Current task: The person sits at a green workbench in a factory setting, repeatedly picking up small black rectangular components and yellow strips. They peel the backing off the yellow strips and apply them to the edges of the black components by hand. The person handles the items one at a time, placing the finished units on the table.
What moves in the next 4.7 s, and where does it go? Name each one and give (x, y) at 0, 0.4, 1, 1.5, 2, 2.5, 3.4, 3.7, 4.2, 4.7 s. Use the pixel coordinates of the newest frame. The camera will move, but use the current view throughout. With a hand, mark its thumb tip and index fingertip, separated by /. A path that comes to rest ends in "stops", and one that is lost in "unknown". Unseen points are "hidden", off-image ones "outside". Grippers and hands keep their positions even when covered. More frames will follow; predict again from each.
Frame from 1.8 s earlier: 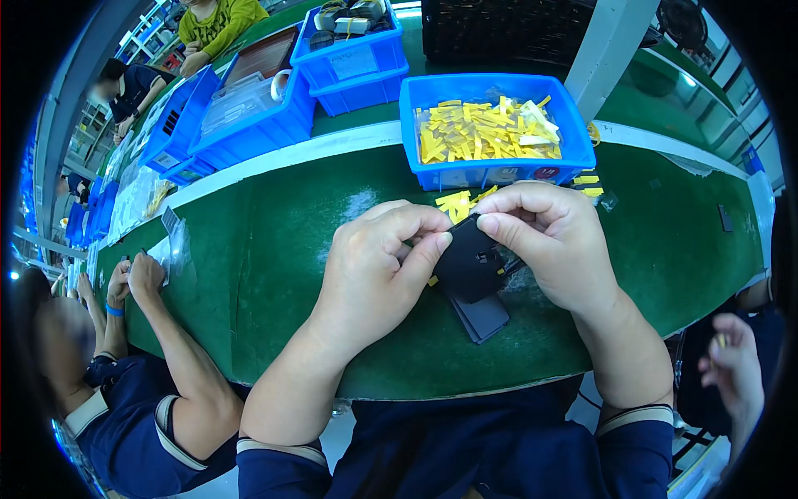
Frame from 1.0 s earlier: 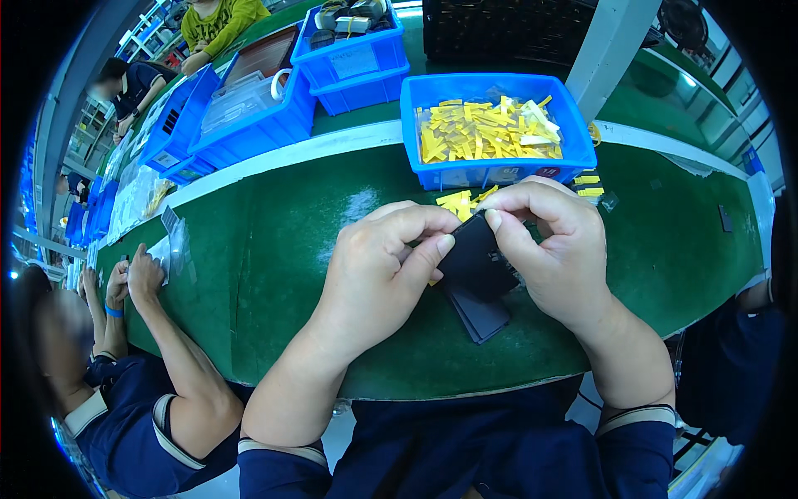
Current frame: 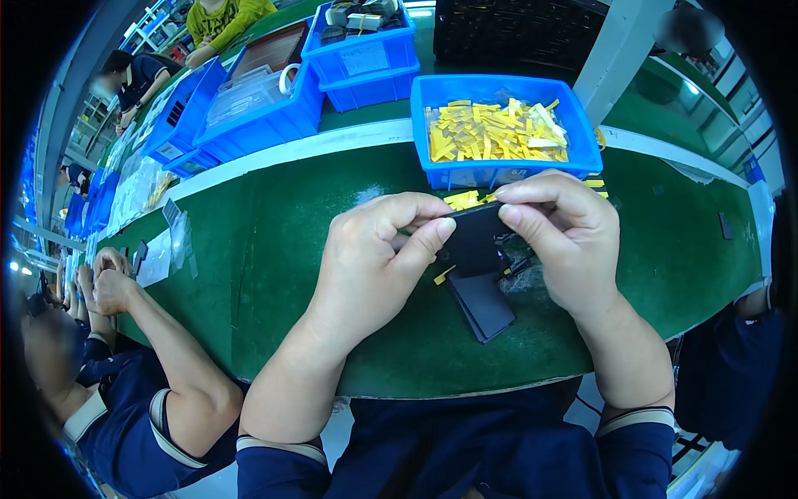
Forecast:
black L-shaped battery: (475, 240) (468, 249) (471, 246) (473, 256) (479, 242) (476, 245) (476, 254) (474, 250) (490, 228) (445, 230)
left hand: (442, 224)/(445, 217) (449, 232)/(447, 218) (442, 230)/(439, 220) (454, 240)/(451, 229) (444, 221)/(436, 216) (448, 230)/(442, 236) (449, 230)/(449, 218) (455, 224)/(456, 217) (459, 236)/(457, 221) (416, 204)/(415, 204)
right hand: (501, 217)/(500, 201) (487, 233)/(486, 219) unknown

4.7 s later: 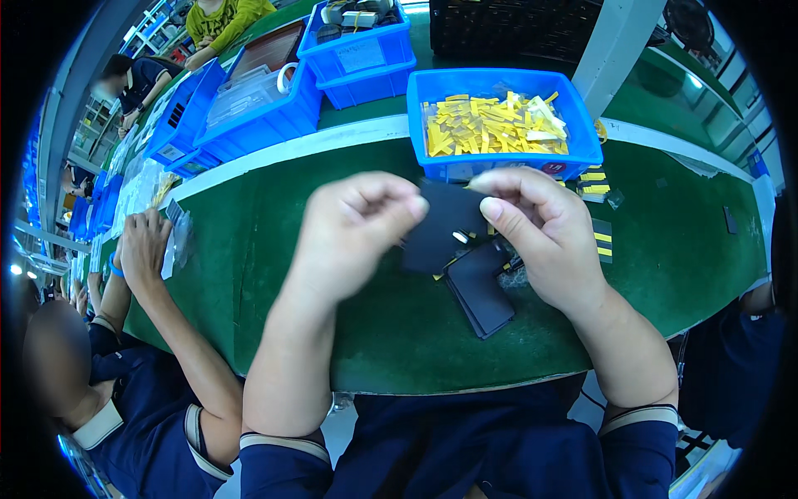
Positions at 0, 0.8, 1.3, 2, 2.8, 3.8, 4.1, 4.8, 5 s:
black L-shaped battery: (439, 225) (309, 191) stops
black L-shaped battery: (479, 289) (479, 289) (494, 305) (500, 305) (477, 243) (488, 261) (485, 265) (484, 261) (486, 269)
left hand: (413, 199)/(412, 199) (455, 266)/(431, 202) (490, 306)/(476, 253) (506, 291)/(497, 257) (461, 227)/(455, 188) (464, 230)/(469, 200) (462, 230)/(470, 197) (473, 246)/(470, 216) (475, 245)/(470, 220)
right hand: (485, 208)/(480, 193) (493, 202)/(491, 178) (517, 190)/(515, 168) (542, 176)/(541, 156) (521, 183)/(513, 167) (517, 199)/(516, 189) (518, 203)/(496, 175) (505, 222)/(505, 209) (503, 226)/(505, 213)

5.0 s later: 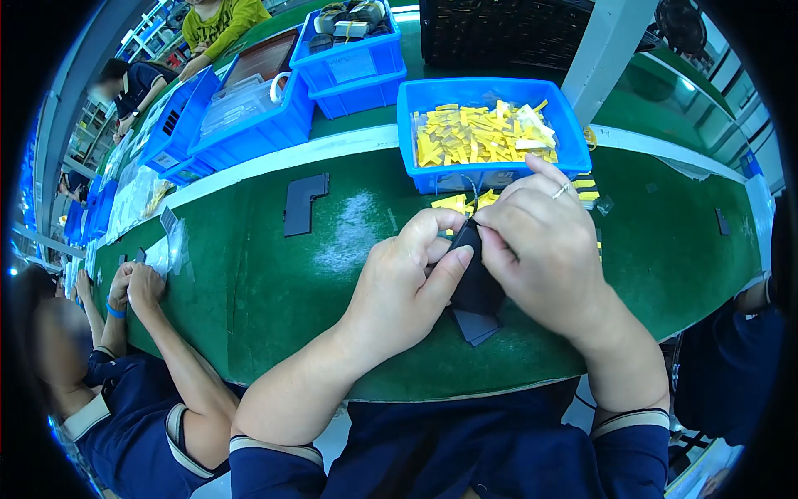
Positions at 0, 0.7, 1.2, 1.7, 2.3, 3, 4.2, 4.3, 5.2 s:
black L-shaped battery: (473, 277) (469, 278) (470, 276) (472, 276) (455, 257) (457, 282) (472, 281) stops
left hand: (463, 253)/(459, 228) (454, 258)/(458, 241) (452, 253)/(456, 237) (455, 256)/(458, 237) (439, 227)/(441, 212) (460, 254)/(459, 239) (453, 267)/(460, 203) (453, 267)/(461, 205) (445, 248)/(449, 241)
right hand: (491, 234)/(493, 222) (482, 242)/(480, 236) (492, 236)/(490, 229) (496, 244)/(501, 233) (470, 244)/(476, 229) (469, 254)/(482, 243) (477, 242)/(480, 235) stops

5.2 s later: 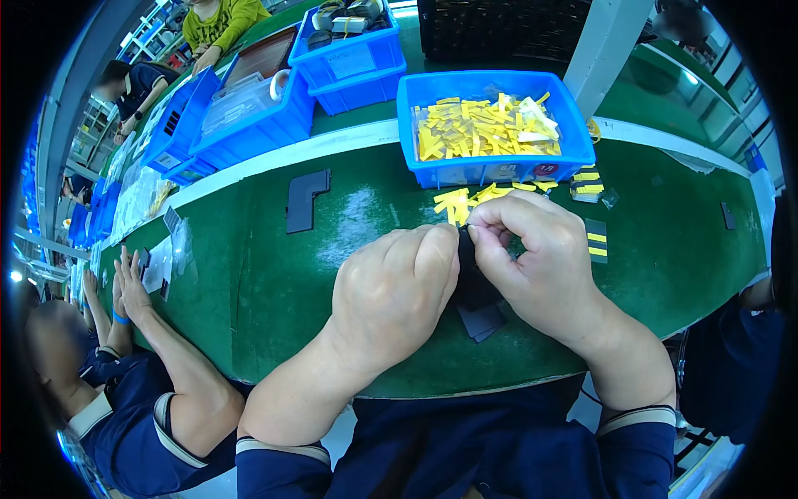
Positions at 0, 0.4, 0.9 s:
black L-shaped battery: (471, 277) (467, 265) (461, 261)

